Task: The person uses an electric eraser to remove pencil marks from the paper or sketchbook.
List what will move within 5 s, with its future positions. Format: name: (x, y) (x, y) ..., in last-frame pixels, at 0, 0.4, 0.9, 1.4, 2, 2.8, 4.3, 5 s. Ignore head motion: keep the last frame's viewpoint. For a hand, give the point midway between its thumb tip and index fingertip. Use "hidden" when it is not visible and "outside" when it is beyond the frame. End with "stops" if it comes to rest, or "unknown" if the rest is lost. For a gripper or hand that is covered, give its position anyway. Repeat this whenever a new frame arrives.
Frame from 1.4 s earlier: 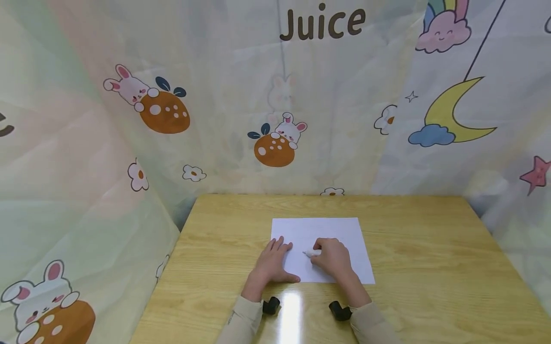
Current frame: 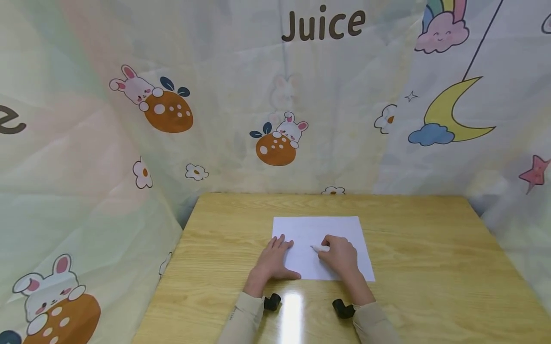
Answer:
white electric eraser: (322, 248) (327, 250) (330, 247) (337, 239) (353, 233) (382, 226) (424, 233) (421, 235)
right hand: (326, 253) (328, 253) (329, 250) (340, 242) (356, 236) (384, 228) (428, 236) (427, 243)

